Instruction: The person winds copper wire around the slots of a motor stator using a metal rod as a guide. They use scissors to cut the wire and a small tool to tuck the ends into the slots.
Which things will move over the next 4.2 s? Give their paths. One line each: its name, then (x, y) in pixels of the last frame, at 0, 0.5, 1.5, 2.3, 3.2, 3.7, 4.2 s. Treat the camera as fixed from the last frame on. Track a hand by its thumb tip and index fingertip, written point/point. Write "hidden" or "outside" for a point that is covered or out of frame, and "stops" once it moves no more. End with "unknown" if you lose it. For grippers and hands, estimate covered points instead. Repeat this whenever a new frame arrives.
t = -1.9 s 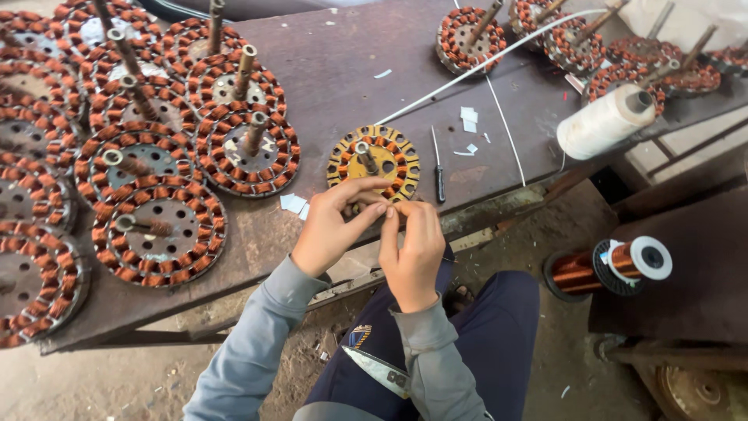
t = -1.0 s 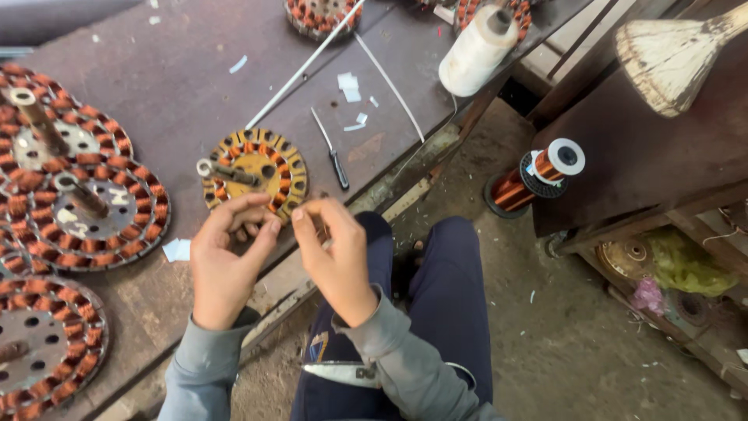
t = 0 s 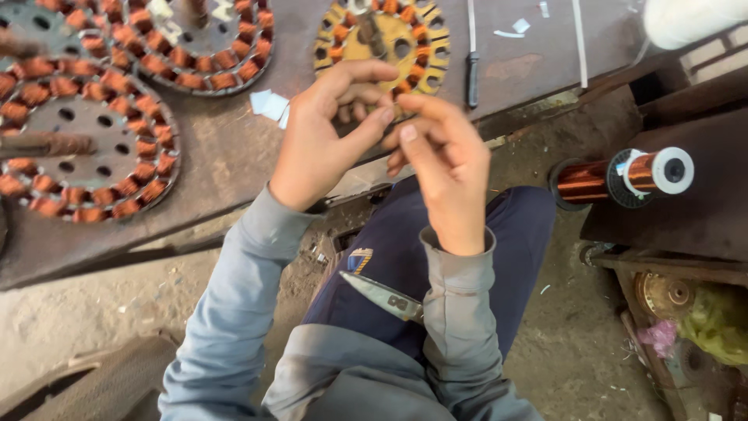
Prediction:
thin copper wire strand: (399, 118) (389, 113) (390, 118) (380, 111) (382, 114) (391, 111) (385, 115)
left hand: (381, 115)/(380, 73) (373, 113)/(371, 71) (371, 119)/(368, 75) (362, 111)/(364, 74) (371, 115)/(371, 69) (366, 111)/(363, 59) (376, 115)/(377, 65)
right hand: (403, 131)/(401, 102) (405, 125)/(407, 108) (402, 126)/(410, 114) (389, 124)/(400, 117) (390, 116)/(386, 119) (416, 112)/(412, 112) (394, 126)/(396, 119)

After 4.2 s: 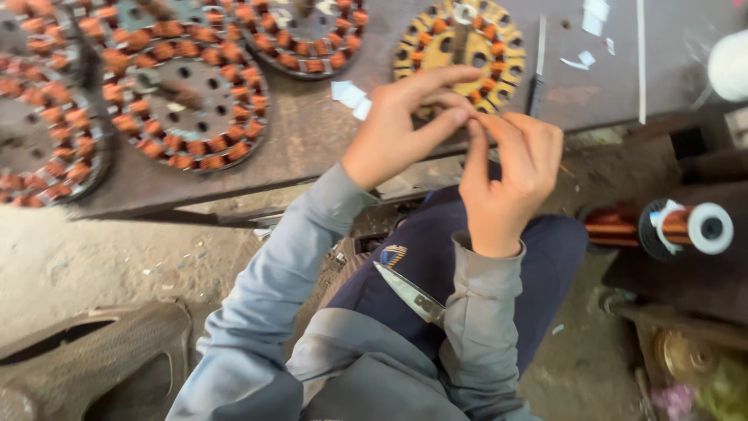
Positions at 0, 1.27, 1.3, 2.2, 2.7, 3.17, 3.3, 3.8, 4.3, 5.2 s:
thin copper wire strand: (472, 115) (471, 119) (472, 118) (481, 124) (457, 122) (463, 121) (467, 120) (458, 116) stops
left hand: (462, 113)/(474, 67) (461, 125)/(476, 80) (460, 124)/(476, 80) (447, 126)/(469, 69) (444, 127)/(466, 71) (443, 129)/(471, 76) (445, 126)/(471, 74) (441, 123)/(463, 66) stops
right hand: (477, 127)/(484, 120) (469, 131)/(474, 132) (469, 132)/(474, 130) (506, 127)/(504, 130) (463, 130)/(468, 122) (481, 121)/(473, 129) (494, 121)/(480, 129) (468, 123)/(470, 112) (475, 119)/(462, 126) (466, 117)/(469, 120)

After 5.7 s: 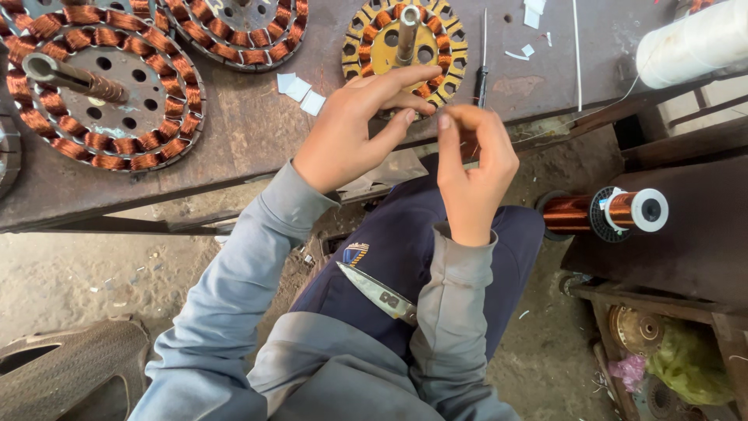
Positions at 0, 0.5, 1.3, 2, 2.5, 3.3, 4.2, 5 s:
right hand: (449, 115)/(449, 114) (431, 123)/(436, 120) (436, 128)/(437, 112) (444, 116)/(446, 112) (434, 126)/(445, 108) (434, 123)/(446, 109) (441, 123)/(451, 113) (448, 113)/(440, 123)

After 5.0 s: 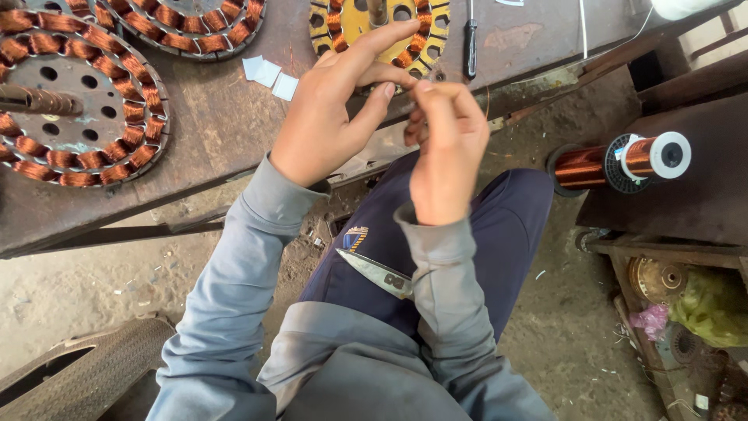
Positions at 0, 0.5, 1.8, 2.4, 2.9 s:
metal scissors: (396, 283) (396, 283) (396, 283) (435, 315) (458, 319)
thin copper wire strand: (415, 87) (420, 80) (433, 97) (437, 99) (428, 83)
left hand: (387, 89)/(401, 28) (387, 84)/(400, 25) (396, 97)/(409, 47) (406, 102)/(404, 88) (399, 87)/(395, 73)
right hand: (428, 84)/(421, 96) (436, 93)/(437, 79) (479, 101)/(473, 103) (467, 372)/(458, 332) (471, 374)/(486, 368)

